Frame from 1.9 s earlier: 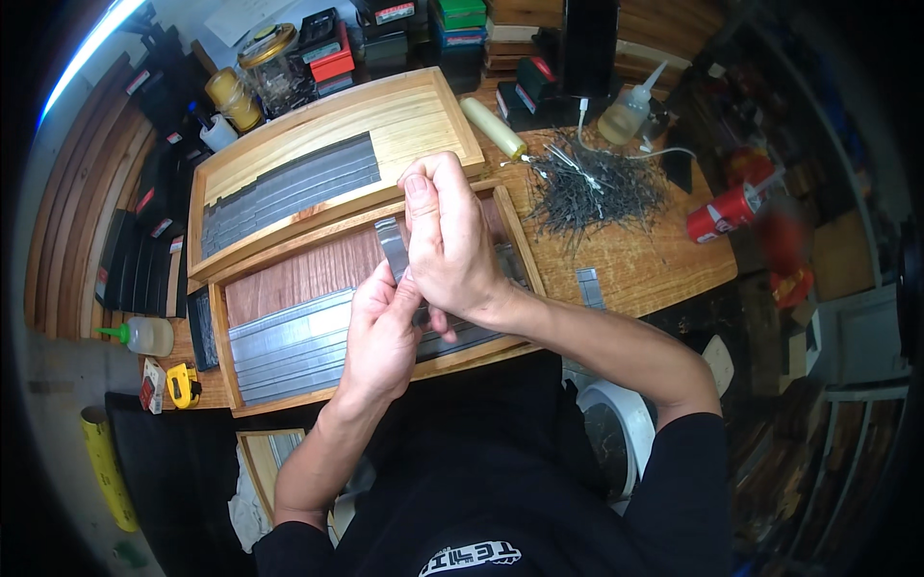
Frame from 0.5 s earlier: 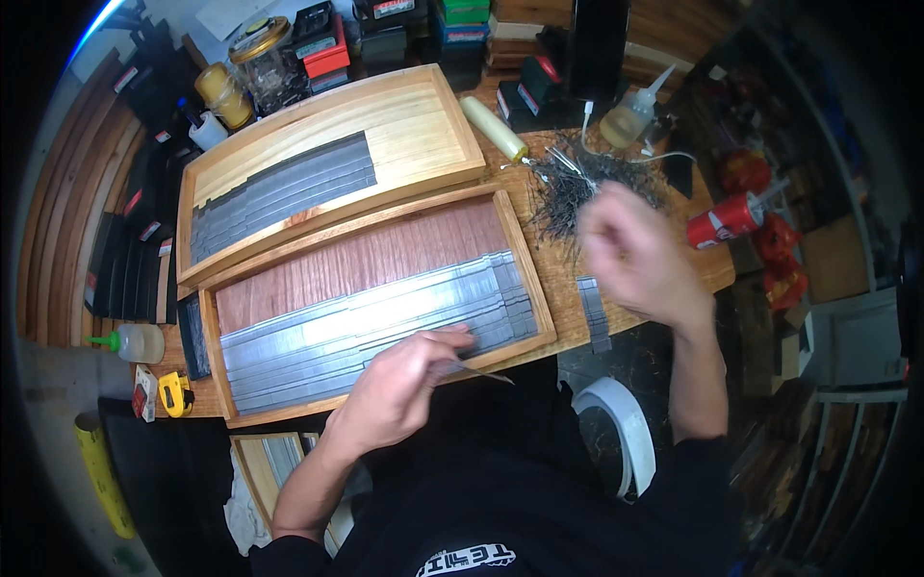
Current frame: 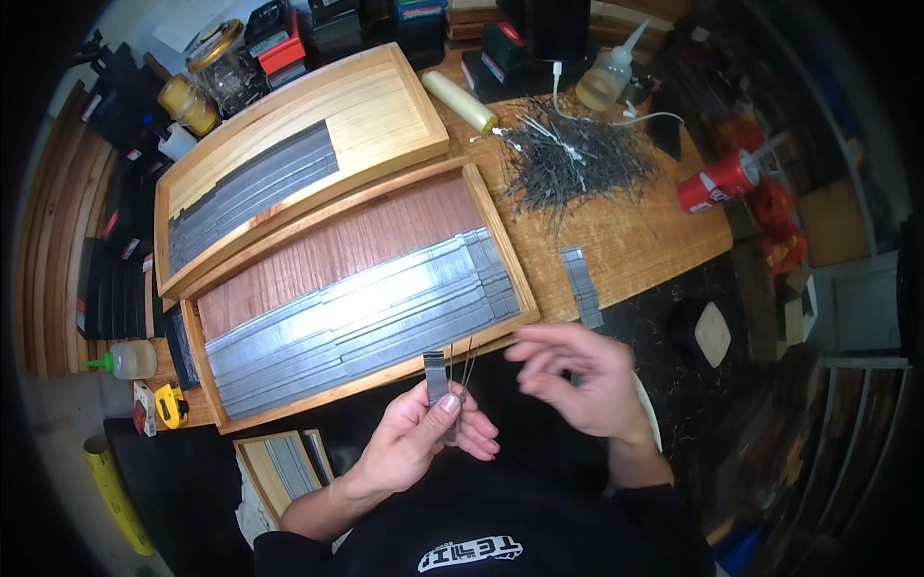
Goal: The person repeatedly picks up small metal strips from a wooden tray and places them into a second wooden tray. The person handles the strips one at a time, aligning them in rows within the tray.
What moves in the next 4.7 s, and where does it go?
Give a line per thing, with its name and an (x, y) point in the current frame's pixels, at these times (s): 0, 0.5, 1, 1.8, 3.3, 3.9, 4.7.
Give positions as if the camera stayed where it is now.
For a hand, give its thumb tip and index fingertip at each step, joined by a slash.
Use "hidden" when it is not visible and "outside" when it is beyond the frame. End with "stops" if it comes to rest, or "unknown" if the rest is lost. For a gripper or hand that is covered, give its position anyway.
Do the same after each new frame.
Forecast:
bunch of small grey metal strips: (437, 387) (431, 404) (434, 409) (428, 402) (364, 381) (367, 392) (302, 327)
left hand: (447, 396)/(470, 404) (440, 416)/(463, 423) (437, 418)/(472, 425) (436, 415)/(463, 408) (356, 373)/(386, 369) (345, 387)/(396, 393) (337, 341)/(343, 329)
right hand: (529, 377)/(525, 331) (463, 387)/(445, 361) (448, 379)/(440, 368) (443, 394)/(437, 386) (432, 435)/(419, 416) (435, 440)/(415, 431) (468, 333)/(488, 277)

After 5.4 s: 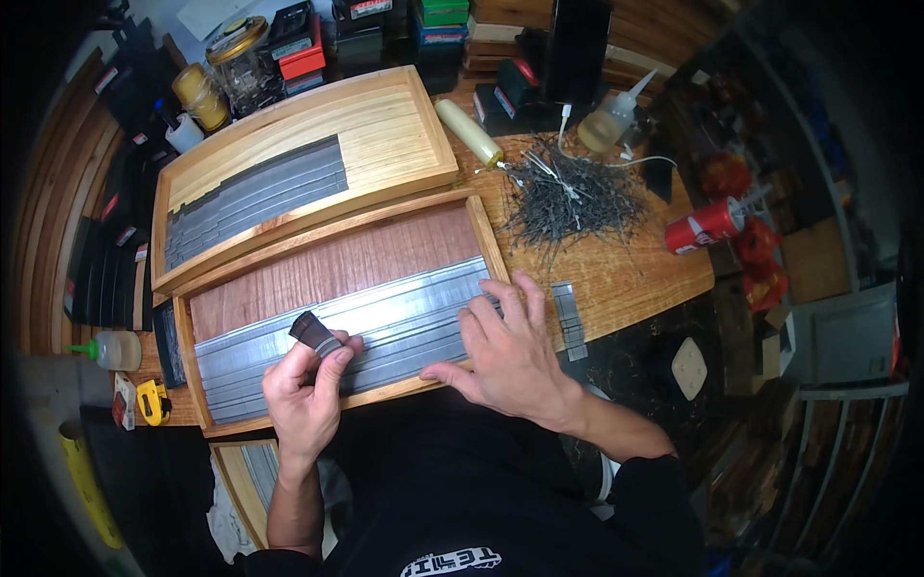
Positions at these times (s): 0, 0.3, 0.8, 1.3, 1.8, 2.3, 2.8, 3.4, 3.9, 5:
bunch of small grey metal strips: (318, 338) (314, 337) (313, 323) (349, 323) (378, 314) (358, 303) (413, 381) (437, 391) (431, 386) (361, 311)
left hand: (345, 348)/(347, 338) (341, 348)/(342, 335) (339, 345)/(344, 332) (365, 351)/(374, 339) (394, 345)/(403, 330) (379, 333)/(385, 322) (382, 369)/(397, 359) (404, 384)/(420, 360) (403, 385)/(419, 363) (380, 344)/(391, 331)
right hand: (420, 379)/(465, 324) (392, 400)/(417, 332) (451, 344)/(456, 321) (437, 315)/(437, 307) (388, 304)/(392, 309) (398, 292)/(402, 292) (403, 296)/(418, 300) (407, 306)/(425, 308) (422, 321)/(432, 309) (372, 301)/(376, 305)

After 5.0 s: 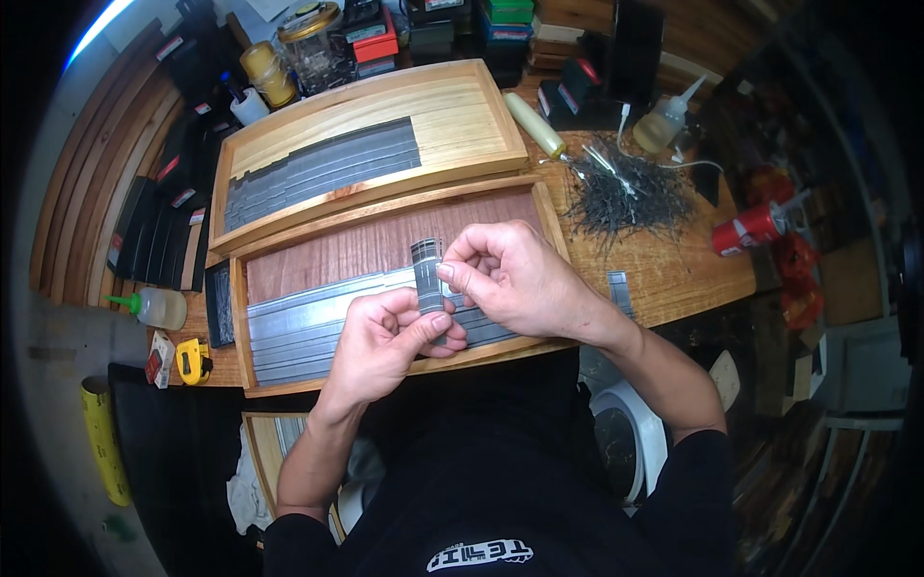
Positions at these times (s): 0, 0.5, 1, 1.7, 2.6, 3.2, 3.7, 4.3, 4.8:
bunch of small grey metal strips: (427, 281) (423, 280) (422, 280) (418, 278) (472, 361) (465, 357) (466, 374) stops
left hand: (443, 314)/(453, 304) (439, 311)/(448, 303) (436, 311)/(446, 303) (432, 308)/(442, 303) (433, 349)/(440, 338) (423, 345)/(434, 339) (438, 359)/(445, 345) stops
right hand: (440, 270)/(443, 277) (433, 267)/(438, 274) (433, 271)/(436, 277) (428, 264)/(433, 272) (459, 282)/(466, 286) (451, 283)/(469, 293) stops

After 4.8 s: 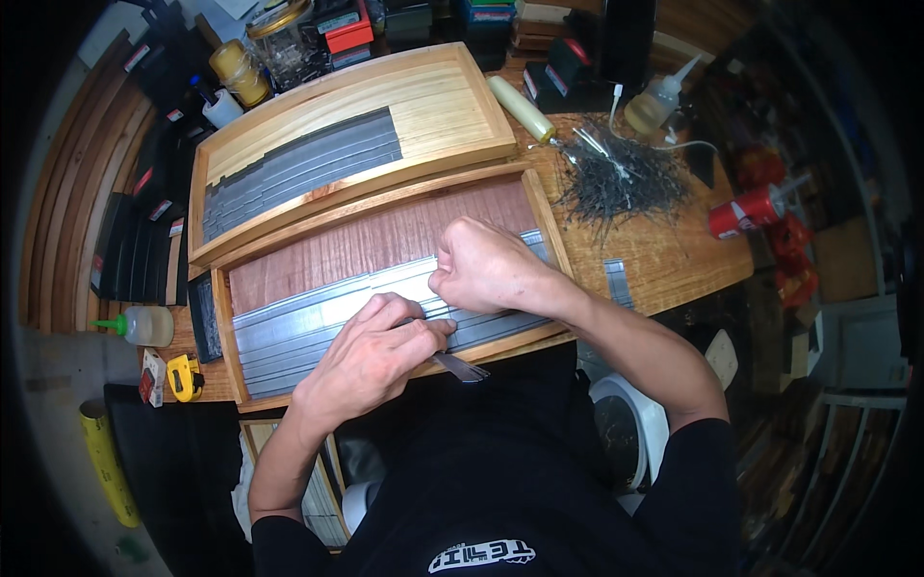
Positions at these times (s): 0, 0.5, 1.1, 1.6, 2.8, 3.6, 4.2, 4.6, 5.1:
bunch of small grey metal strips: (461, 368) (455, 364) (425, 351) (504, 366) (251, 316) (363, 307) (381, 313) (383, 297) (383, 296)
left hand: (429, 360)/(441, 343) (435, 365)/(451, 344) (414, 352)/(429, 349) (463, 350)/(491, 358) (278, 338)/(290, 343) (371, 332)/(388, 334) (405, 331)/(402, 317) (407, 330)/(409, 311) (408, 327)/(409, 311)
right hand: (442, 281)/(463, 288) (447, 294)/(451, 296) (519, 280)/(520, 291) (584, 253)/(581, 259) (575, 286)/(577, 286) (341, 297)/(333, 270) (356, 295)/(338, 273) (387, 290)/(392, 286) (401, 280)/(404, 284)

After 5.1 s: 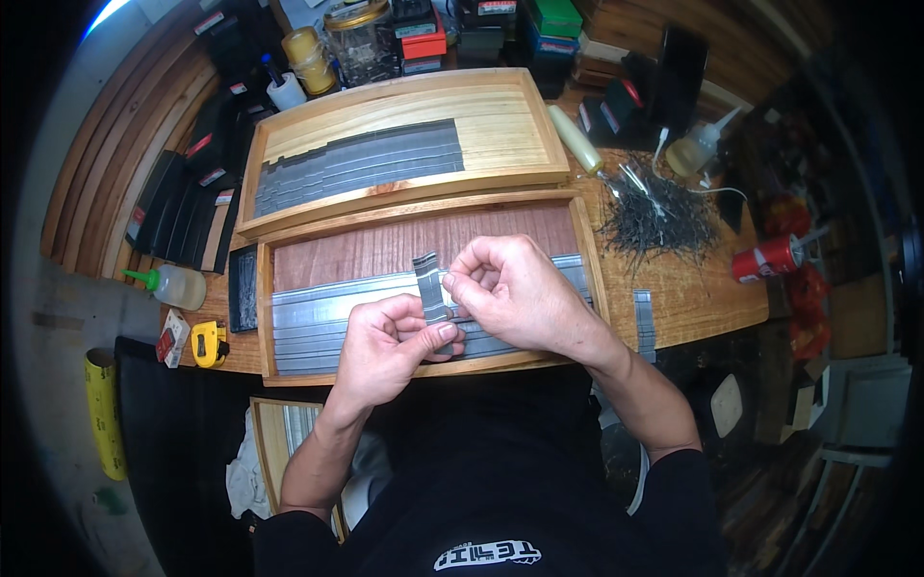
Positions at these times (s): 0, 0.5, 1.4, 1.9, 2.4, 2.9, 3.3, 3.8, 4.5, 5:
bunch of small grey metal strips: (432, 294) (487, 364) (501, 358) (501, 356) (510, 365) (489, 359) (476, 356) (408, 362) (285, 333) (267, 334)
left hand: (450, 326)/(452, 312) (444, 352)/(453, 339) (453, 348)/(469, 335) (449, 346)/(466, 333) (459, 348)/(474, 337) (446, 348)/(470, 341) (444, 359)/(474, 345) (396, 371)/(403, 364) (312, 355)/(313, 343) (288, 350)/(292, 337)
right hand: (453, 281)/(453, 286) (501, 283)/(505, 295) (491, 289)/(498, 296) (490, 291)/(493, 295) (491, 291)/(497, 295) (492, 302)/(496, 304) (513, 300)/(513, 309) (590, 304)/(589, 316) (423, 315)/(432, 339) (327, 325)/(332, 336)

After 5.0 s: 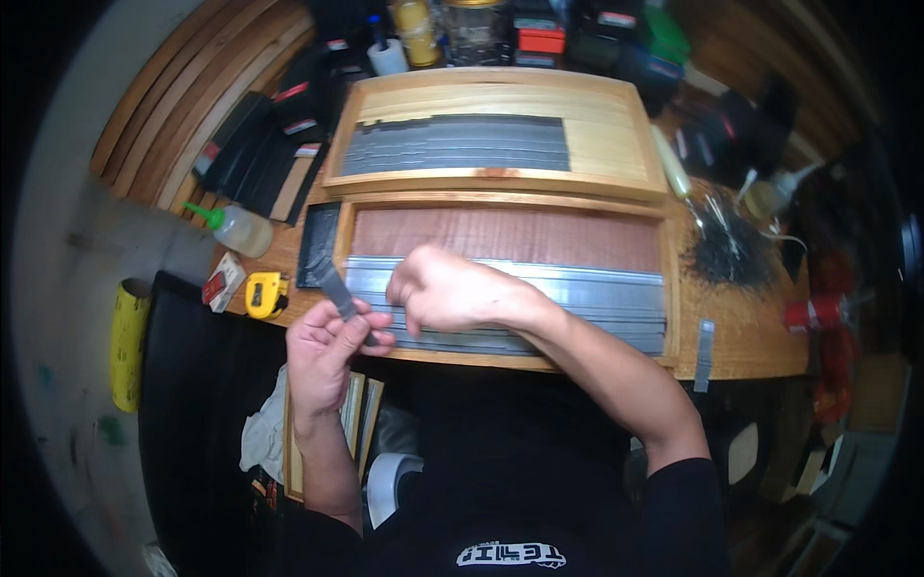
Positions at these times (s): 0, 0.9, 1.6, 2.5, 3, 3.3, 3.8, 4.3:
bunch of small grey metal strips: (339, 296) (378, 336) (344, 294) (353, 295) (356, 293) (356, 289) (356, 289) hidden
left hand: (360, 316)/(365, 303) (396, 361)/(396, 346) (333, 319)/(332, 297) (379, 363)/(360, 342) (392, 366)/(361, 333) (402, 369)/(360, 331) (412, 370)/(359, 323) (399, 360)/(356, 316)
right hand: (409, 297)/(409, 309) (359, 308)/(355, 301) (332, 259)/(333, 247) (343, 257)/(352, 248) (351, 250)/(358, 236) (375, 258)/(379, 266) (377, 287)/(370, 293) (358, 283)/(367, 297)

